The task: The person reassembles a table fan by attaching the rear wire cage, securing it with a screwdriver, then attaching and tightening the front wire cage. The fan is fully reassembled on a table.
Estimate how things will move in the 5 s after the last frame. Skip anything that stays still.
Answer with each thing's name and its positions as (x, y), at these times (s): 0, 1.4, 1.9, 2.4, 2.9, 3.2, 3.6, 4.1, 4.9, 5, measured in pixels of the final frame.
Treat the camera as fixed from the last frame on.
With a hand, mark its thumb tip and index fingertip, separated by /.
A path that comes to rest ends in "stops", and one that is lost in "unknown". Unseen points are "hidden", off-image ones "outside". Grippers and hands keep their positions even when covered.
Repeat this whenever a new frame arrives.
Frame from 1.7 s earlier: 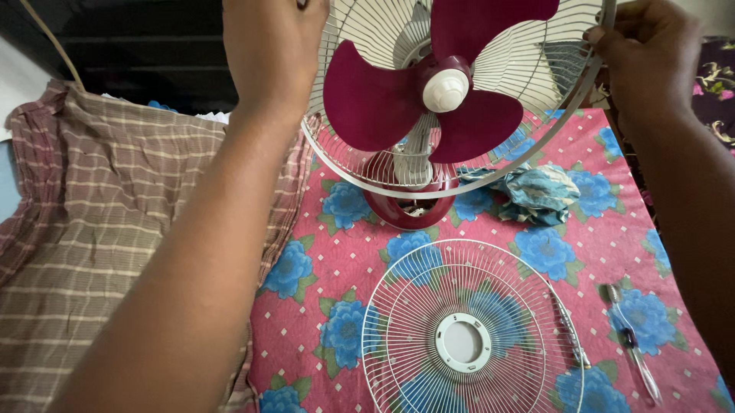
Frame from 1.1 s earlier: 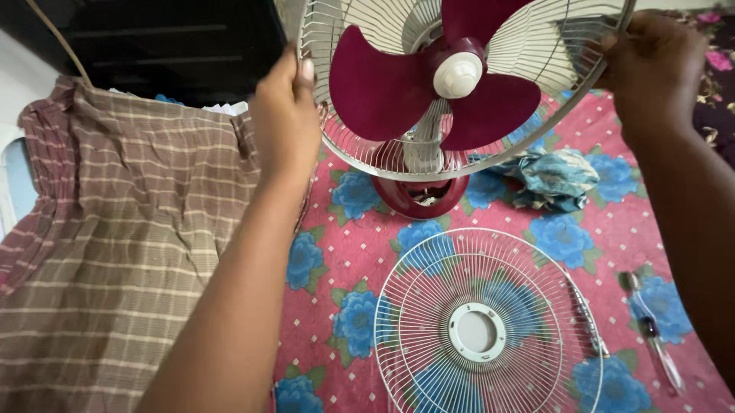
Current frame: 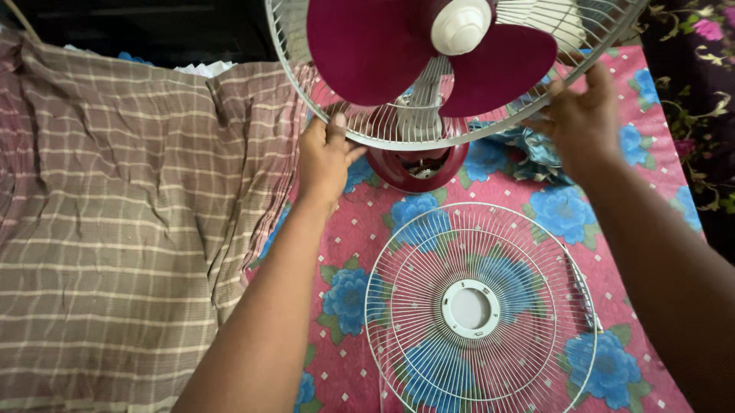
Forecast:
white plastic fan guard ring: (454, 17) (464, 10) (462, 13) (458, 11) (461, 11) (498, 52) (486, 42) (495, 21) (480, 7) (477, 11)
table fan with maroon blades: (457, 34) (457, 34) (457, 34) (457, 34) (457, 34) (473, 101) (470, 84) (467, 74) (454, 58) (454, 59)
left hand: (338, 115)/(348, 120) (377, 136)/(370, 127) (401, 146)/(394, 139) (407, 145)/(400, 139) (410, 146)/(402, 137) (409, 152)/(396, 141) (408, 154)/(399, 145) (406, 166)/(405, 159) (400, 150)/(399, 148) (400, 150)/(398, 149)
right hand: (554, 86)/(563, 57) (500, 125)/(512, 106) (482, 138)/(501, 113) (481, 134)/(494, 118) (483, 133)/(497, 115) (481, 137)/(495, 126) (484, 142)/(497, 133) (486, 161)/(498, 152) (486, 171)/(486, 153) (476, 179)/(474, 161)

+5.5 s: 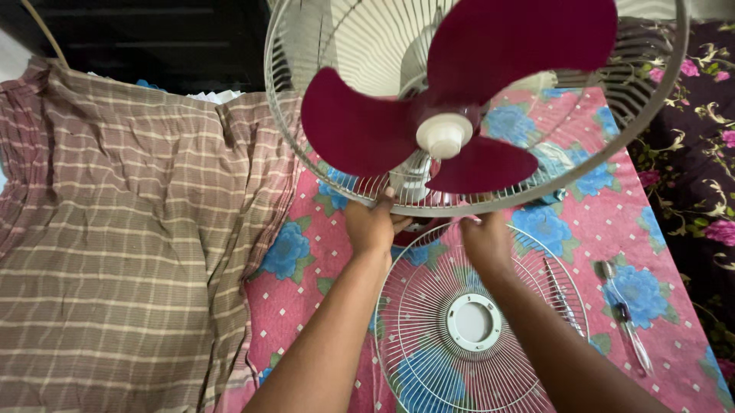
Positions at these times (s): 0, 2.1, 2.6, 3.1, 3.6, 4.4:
white plastic fan guard ring: (474, 69) (452, 77) (506, 147) (504, 259) (519, 286) (521, 291)
clear-handled screwdriver: (560, 298) (560, 298) (560, 298) (560, 298) (560, 298) (686, 232)
left hand: (389, 191)/(389, 189) (384, 203)/(381, 197) (348, 194)/(268, 174) (606, 208)/(564, 196) (584, 234)/(551, 218) (591, 252)/(559, 226)
right hand: (462, 222)/(464, 210) outside (624, 72)/(610, 53) (684, 211)/(660, 191) (576, 322)/(574, 314) (725, 270)/(703, 269)

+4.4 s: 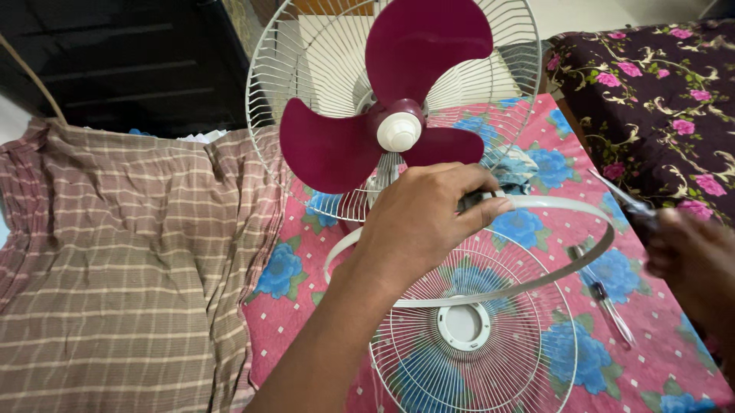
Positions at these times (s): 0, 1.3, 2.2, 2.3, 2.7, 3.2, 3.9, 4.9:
white plastic fan guard ring: (469, 252) (489, 257) (500, 262) (500, 264) (505, 264) (508, 270) (519, 268) (434, 231)
clear-handled screwdriver: (632, 204) (594, 227) (595, 227) (598, 228) (601, 230) (601, 231) (584, 240) (505, 198)
left hand: (515, 207)/(492, 194) (528, 225)/(509, 208) (528, 226)/(512, 206) (528, 229)/(514, 210) (528, 223)/(515, 204) (523, 226)/(516, 202) (510, 228)/(501, 208) (424, 200)/(412, 174)
right hand: (672, 234)/(654, 236) (647, 235)/(634, 237) (650, 241)/(641, 237) (645, 239)/(635, 233) (654, 239)/(644, 234) (649, 226)/(618, 252) (626, 255)/(618, 247) (566, 210)/(560, 201)

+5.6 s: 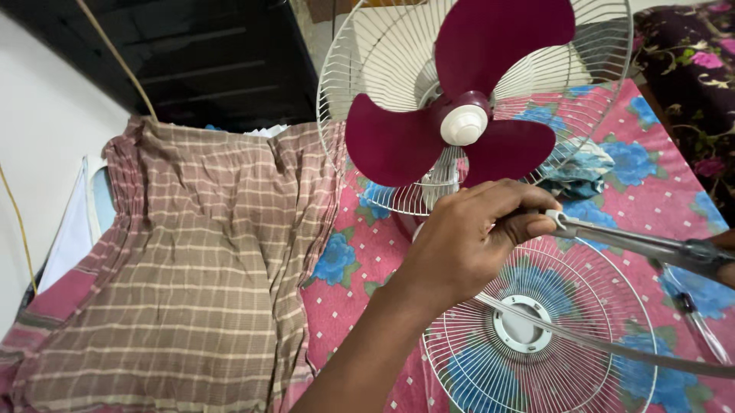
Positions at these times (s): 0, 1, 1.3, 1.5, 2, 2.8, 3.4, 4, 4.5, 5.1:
white plastic fan guard ring: (586, 293) (597, 285) (600, 288) (602, 289) (580, 274) (554, 261) (543, 265) (516, 240) (510, 127) (478, 79)
clear-handled screwdriver: (666, 245) (666, 246) (667, 246) (673, 242) (663, 237) (690, 196) (636, 296) (610, 292) stops
left hand: (557, 224)/(551, 210) (562, 232)/(561, 209) (567, 237)/(566, 212) (568, 237)/(565, 212) (568, 230)/(556, 209) (592, 215)/(564, 202) (604, 199)/(574, 196) (553, 186)/(510, 160) (393, 58)/(380, 44) outside/(358, 4)
right hand: (662, 274)/(647, 275) (665, 279)/(650, 280) (671, 280)/(655, 280) (673, 281)/(658, 277) (687, 264)/(678, 242) (724, 213)/(721, 176) (627, 283)/(626, 275) (664, 181)/(656, 172) (718, 82)/(711, 75) (654, 25)/(654, 18)

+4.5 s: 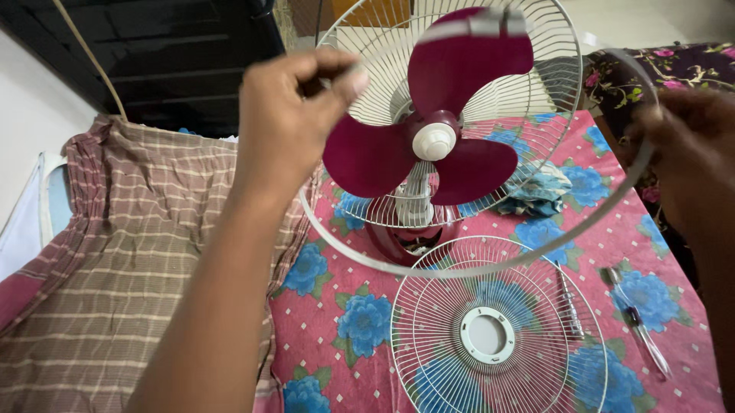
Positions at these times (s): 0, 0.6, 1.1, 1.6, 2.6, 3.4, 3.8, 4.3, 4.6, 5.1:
white plastic fan guard ring: (477, 143) (449, 98) (447, 107) (445, 97) (449, 108) (451, 110) (454, 108) (433, 110) (447, 112) (446, 113)
left hand: (370, 74)/(358, 61) (349, 19)/(339, 23) (353, 20)/(342, 24) (345, 43)/(340, 13) (354, 205)/(363, 209) (392, 225)/(386, 210) (402, 230)/(392, 215) (403, 223)/(402, 219) (398, 219)/(399, 215) (397, 219)/(397, 218)
right hand: (652, 113)/(646, 106) (598, 60)/(598, 55) (594, 62)/(596, 57) (579, 85)/(587, 72) (502, 204)/(503, 198) (466, 225)/(480, 205) (459, 227)/(473, 212) (455, 229)/(466, 218) (458, 226)/(467, 213) (461, 222)/(467, 219)

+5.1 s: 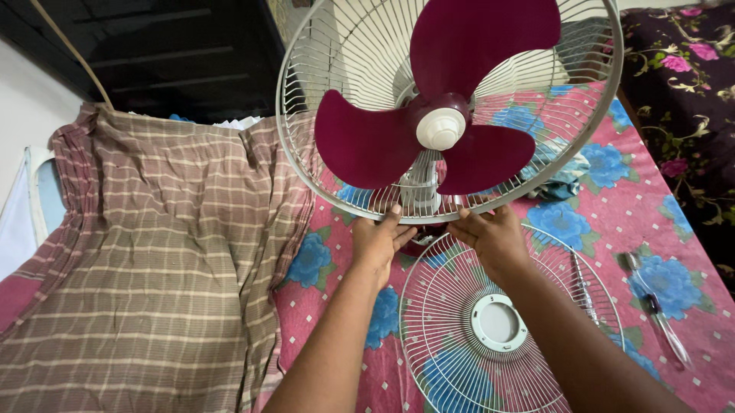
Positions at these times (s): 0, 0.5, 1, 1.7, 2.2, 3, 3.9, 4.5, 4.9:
white plastic fan guard ring: (449, 87) (474, 102) (492, 220) (513, 294) (529, 315) (545, 322) (541, 325) (536, 323) (531, 322)
clear-handled screwdriver: (582, 289) (582, 289) (582, 289) (582, 289) (615, 290) (669, 297) (671, 303) outside outside
left hand: (397, 207)/(398, 205) (384, 219)/(389, 217) (371, 192)/(325, 160) (542, 237)/(506, 218) (571, 270)/(547, 249) (567, 280)/(549, 253) (559, 289)/(546, 255) (557, 278)/(543, 254) (563, 277)/(544, 257)
right hand: (466, 209)/(473, 204) (515, 197)/(527, 192) (641, 219)/(632, 209) (600, 283)/(590, 264) (595, 260)/(589, 268) (641, 288)/(621, 267) (647, 282)/(621, 265) (625, 272)/(620, 252) (616, 264)/(614, 246)

